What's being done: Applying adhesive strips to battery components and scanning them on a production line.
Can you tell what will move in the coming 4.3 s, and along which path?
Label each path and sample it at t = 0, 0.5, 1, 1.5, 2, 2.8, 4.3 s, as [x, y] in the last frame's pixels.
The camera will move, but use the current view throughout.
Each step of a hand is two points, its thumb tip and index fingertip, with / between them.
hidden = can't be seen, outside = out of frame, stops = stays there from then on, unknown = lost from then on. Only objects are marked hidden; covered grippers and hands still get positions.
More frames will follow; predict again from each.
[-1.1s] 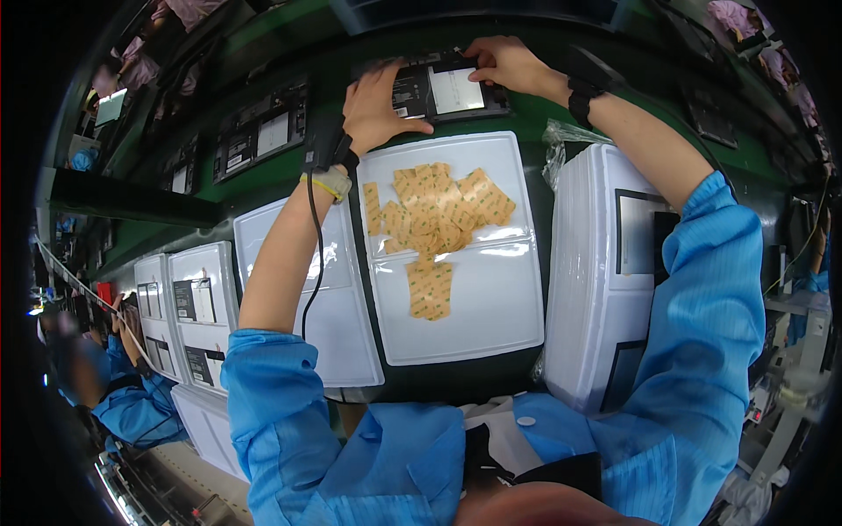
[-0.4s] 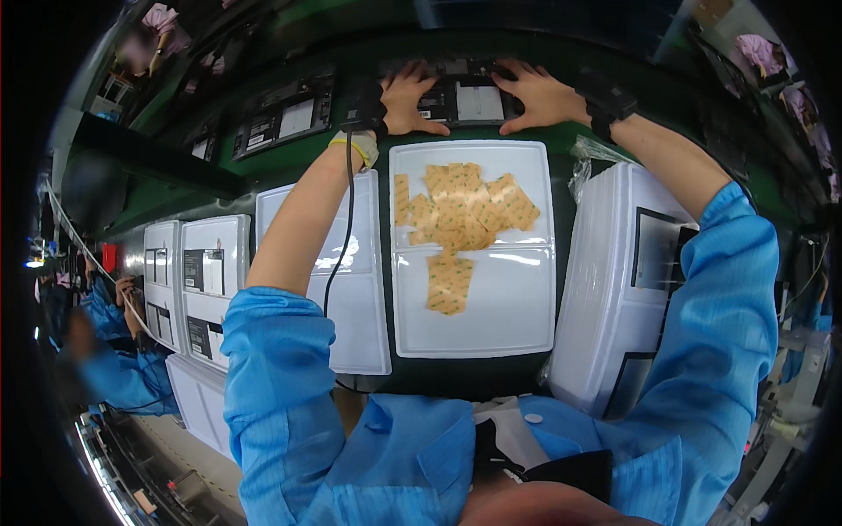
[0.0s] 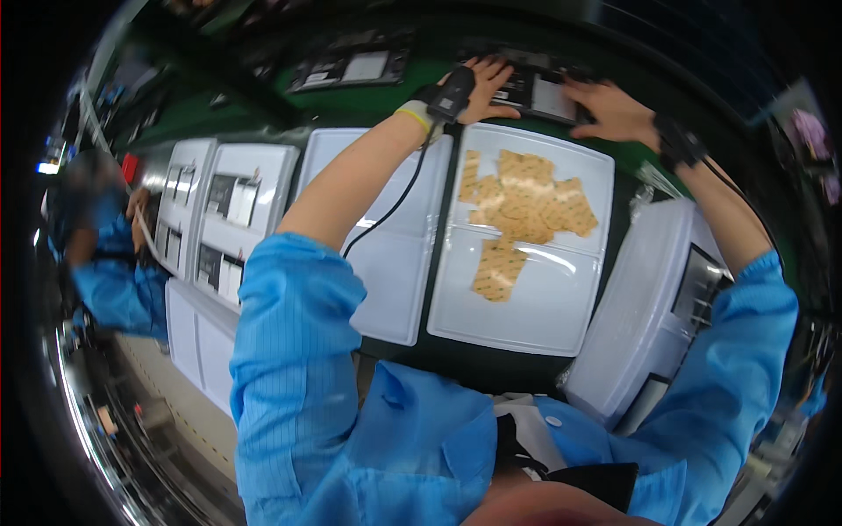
empty white plastic tray: [375, 237] [375, 237] [313, 247] [204, 353] stops
white plastic battery tray: [238, 226] [238, 226] [238, 226] [238, 226] [238, 226] [347, 227] [362, 221]
flat black and silver battery: [233, 199] [233, 199] [233, 199] [233, 199] [233, 199] [233, 199] [468, 162]
left hand: [513, 117]/[506, 65] [408, 111]/[395, 94] [263, 252]/[249, 250] [208, 386]/[206, 389] [210, 336]/[199, 332] [420, 228]/[401, 228] [457, 126]/[451, 124]
right hand: [579, 136]/[567, 89] [560, 126]/[546, 90] [552, 191]/[532, 165] [555, 190]/[540, 166] [553, 194]/[540, 174] [543, 197]/[536, 178] [519, 120]/[510, 103]

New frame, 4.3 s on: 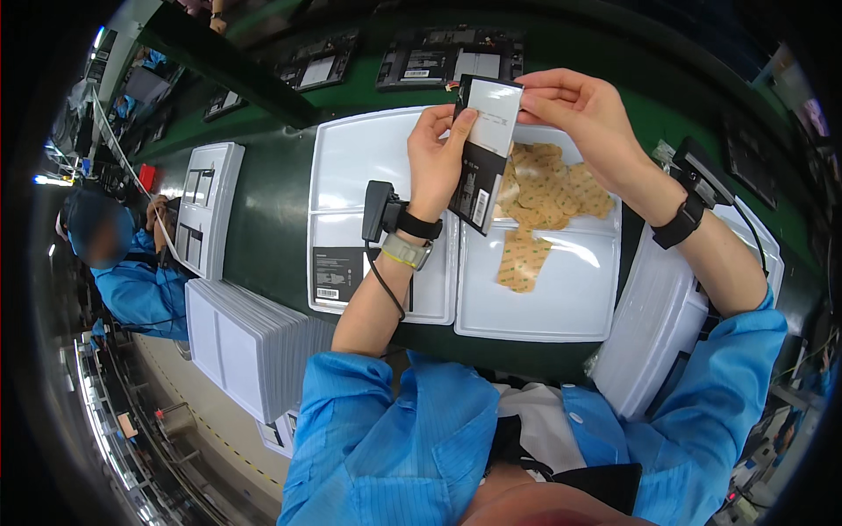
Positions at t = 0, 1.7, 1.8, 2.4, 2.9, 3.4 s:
flat black and silver battery: [483, 151] [457, 134] [452, 132] [435, 126] [418, 144] [428, 144]
left hand: [468, 111]/[463, 111] [453, 116]/[451, 99] [446, 115]/[446, 98] [409, 111]/[434, 91] [384, 115]/[455, 92] [405, 101]/[478, 88]
right hand: [528, 98]/[518, 84] [511, 132]/[511, 119] [511, 132]/[510, 119] [513, 146]/[505, 134] [555, 147]/[547, 138] [751, 150]/[763, 147]

